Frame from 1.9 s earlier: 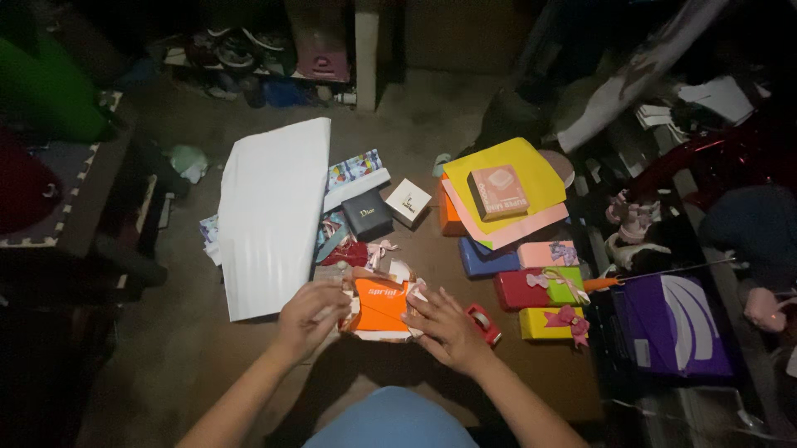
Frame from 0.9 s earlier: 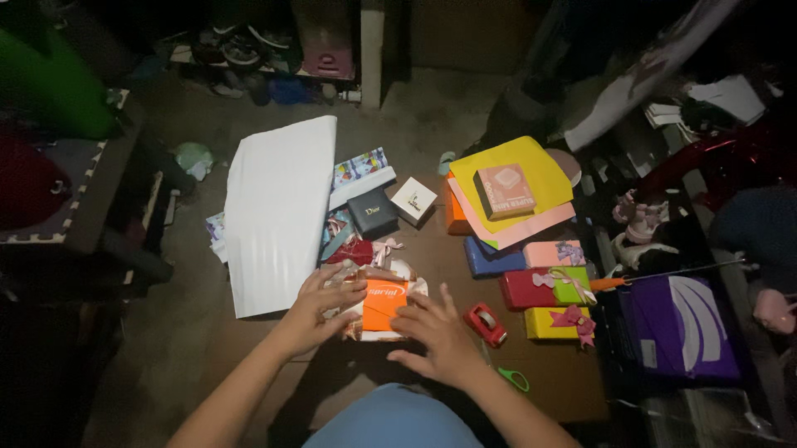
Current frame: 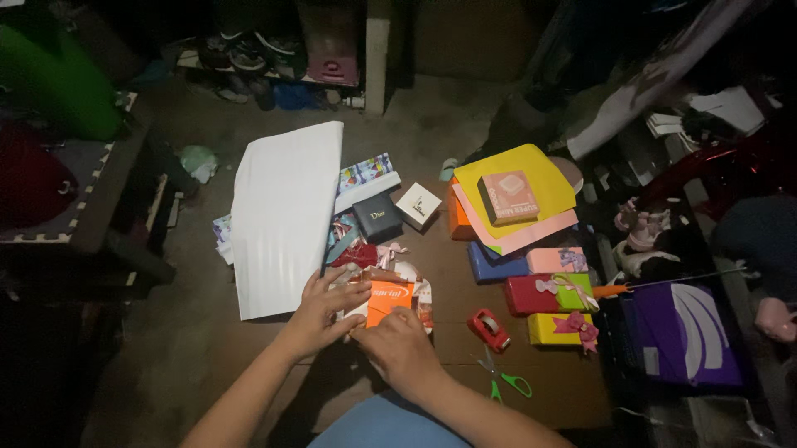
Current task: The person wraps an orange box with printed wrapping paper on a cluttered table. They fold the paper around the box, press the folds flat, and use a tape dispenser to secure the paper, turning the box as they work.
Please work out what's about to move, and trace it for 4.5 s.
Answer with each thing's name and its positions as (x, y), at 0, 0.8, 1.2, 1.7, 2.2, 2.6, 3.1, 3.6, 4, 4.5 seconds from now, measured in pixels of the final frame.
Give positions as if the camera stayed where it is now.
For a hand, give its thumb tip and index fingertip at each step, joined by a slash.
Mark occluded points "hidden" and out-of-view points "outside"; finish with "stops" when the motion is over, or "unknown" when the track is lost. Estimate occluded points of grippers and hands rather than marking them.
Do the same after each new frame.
red tape dispenser: (489, 330) (485, 328) (440, 364) (415, 368) (410, 366) (392, 375) stops
left hand: (362, 321)/(370, 293) (361, 334)/(359, 280) (361, 332)/(349, 264) (364, 330)/(351, 259) stops
right hand: (367, 351)/(353, 334) (480, 347)/(491, 316) (454, 372)/(445, 351) (426, 370)/(424, 352) (424, 358)/(423, 354) (400, 363)/(397, 339) (393, 371)/(404, 322) (412, 363)/(408, 345) (412, 370)/(402, 363) (420, 359)/(413, 345)

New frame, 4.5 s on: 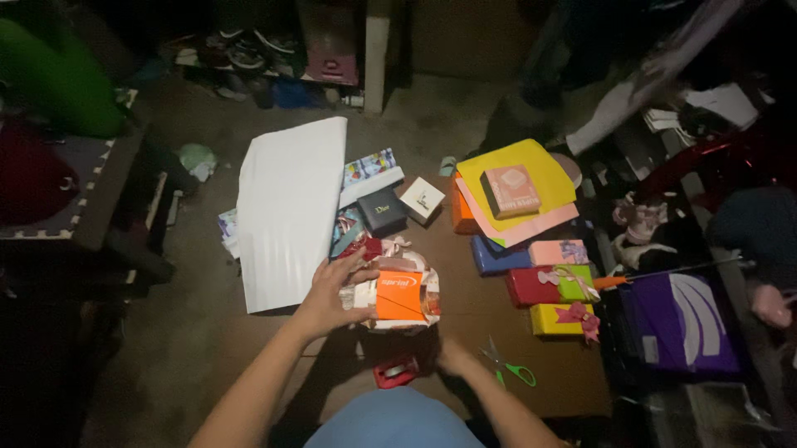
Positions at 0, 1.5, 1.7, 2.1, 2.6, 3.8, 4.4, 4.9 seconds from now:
left hand: (372, 318)/(359, 250) (375, 318)/(354, 238) (375, 318)/(362, 247) (323, 314)/(316, 310) (392, 391)/(383, 367) (395, 338)/(388, 331) (408, 306)/(408, 286) (410, 308)/(415, 280)
right hand: (422, 354)/(415, 341) (381, 266)/(379, 249) (395, 269)/(402, 252) (429, 378)/(431, 371) (402, 371)/(397, 357) (443, 307)/(464, 269) (414, 289)/(448, 250) (437, 289)/(436, 283)

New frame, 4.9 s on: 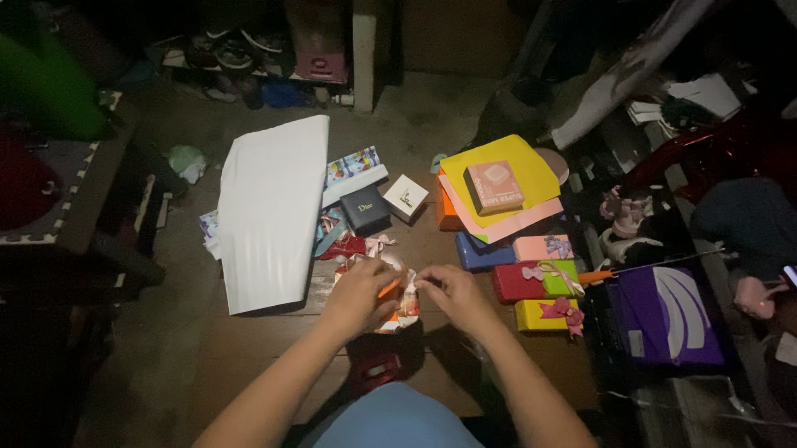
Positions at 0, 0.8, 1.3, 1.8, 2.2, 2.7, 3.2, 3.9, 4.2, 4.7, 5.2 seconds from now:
left hand: (395, 307)/(400, 278) (398, 318)/(397, 282) (398, 322)/(392, 286) (396, 321)/(387, 275) (399, 322)/(384, 255) (399, 321)/(385, 237) (401, 318)/(385, 232) (352, 333)/(354, 320) (354, 340)/(357, 328) (350, 338)/(349, 317) (343, 335)/(345, 323)
right hand: (423, 287)/(422, 281) (410, 299)/(403, 293) (408, 303)/(394, 298) (402, 301)/(394, 296) (401, 288)/(394, 280) (396, 280)/(410, 269) (393, 282)/(416, 273) (408, 330)/(404, 317) (404, 339)/(398, 328) (405, 335)/(406, 314) (410, 333)/(406, 321)

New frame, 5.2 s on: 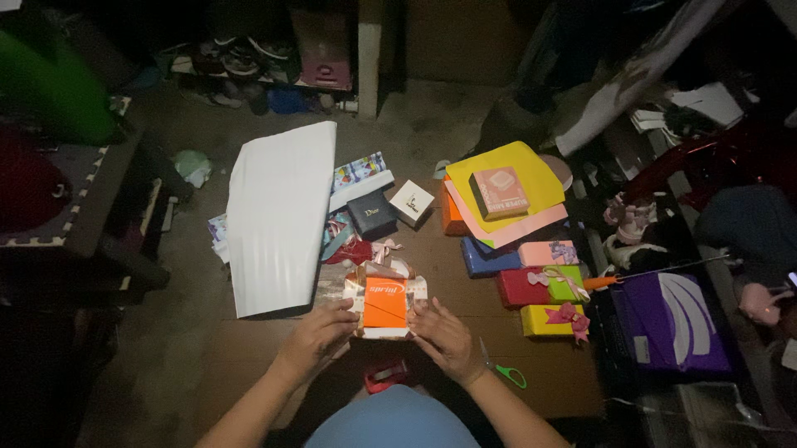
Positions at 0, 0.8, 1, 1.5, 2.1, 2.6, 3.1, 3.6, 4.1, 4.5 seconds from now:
red tape dispenser: (386, 375) (386, 375) (386, 375) (386, 375) (386, 375) (386, 375) (386, 375) (403, 378) (406, 378) (440, 366)
left hand: (349, 339)/(351, 327) (361, 321)/(359, 313) (361, 320)/(360, 311) (368, 310)/(359, 309) (369, 308)/(363, 303) (370, 307)/(363, 303) (400, 353)/(398, 318) (406, 370)/(404, 317) (407, 363)/(407, 314) (391, 351)/(403, 311)
right hand: (415, 337)/(412, 325) (406, 332)/(407, 319) (409, 326)/(410, 317) (402, 316)/(412, 303) (403, 311)/(414, 301) (408, 305)/(421, 289) (411, 304)/(423, 286) (414, 381)/(417, 364) (410, 388)/(412, 376) (439, 377)/(454, 369)

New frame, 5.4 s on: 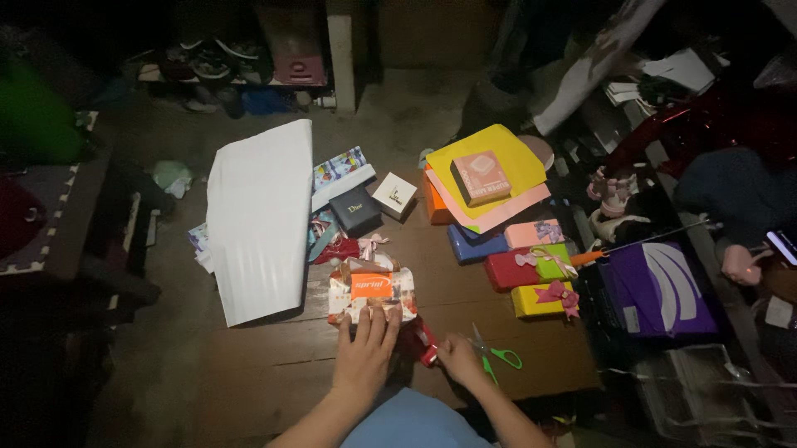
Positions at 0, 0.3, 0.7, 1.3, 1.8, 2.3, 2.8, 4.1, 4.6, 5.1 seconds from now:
left hand: (383, 343)/(393, 305) (384, 345)/(392, 308) (389, 354)/(393, 309) (384, 345)/(395, 306) (385, 345)/(396, 306) (387, 345)/(396, 304) (382, 342)/(397, 305) (386, 343)/(398, 311) (388, 341)/(397, 304) (402, 351)/(390, 300)
right hand: (434, 342)/(445, 346) (434, 347)/(442, 358) (434, 351)/(431, 357) (435, 360)/(430, 364) (430, 363)/(430, 368) (432, 376)/(430, 380) (405, 299)/(408, 301) (390, 296)/(400, 270) (404, 292)/(434, 285) (425, 349)/(441, 330)

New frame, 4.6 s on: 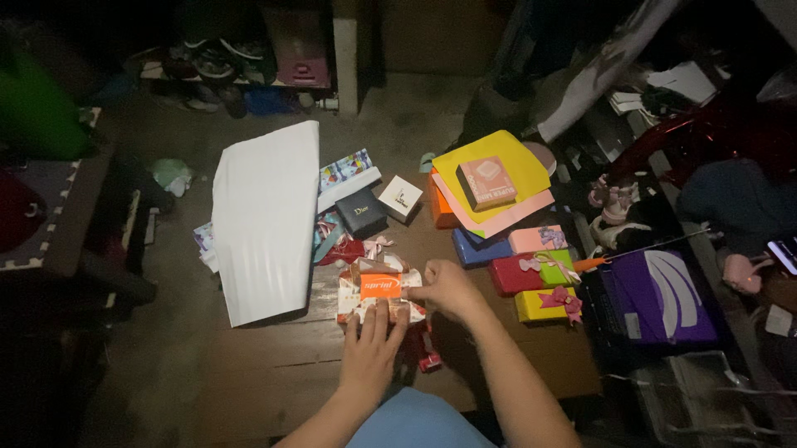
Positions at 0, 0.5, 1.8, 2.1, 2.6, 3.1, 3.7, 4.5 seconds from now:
red tape dispenser: (426, 348) (427, 349) (402, 366) stops
left hand: (390, 343)/(400, 306) (404, 354)/(393, 302) (393, 388)/(381, 370) (393, 389)/(384, 367) (386, 358)/(383, 324) (390, 355)/(383, 317) (391, 354)/(384, 319) (389, 344)/(383, 313)
right hand: (407, 295)/(436, 288) (426, 352)/(442, 334) (427, 363)/(428, 366) (435, 366)/(438, 365) (391, 303)/(400, 302) (372, 296)/(381, 294) (366, 298)/(374, 283) (399, 292)/(412, 285)

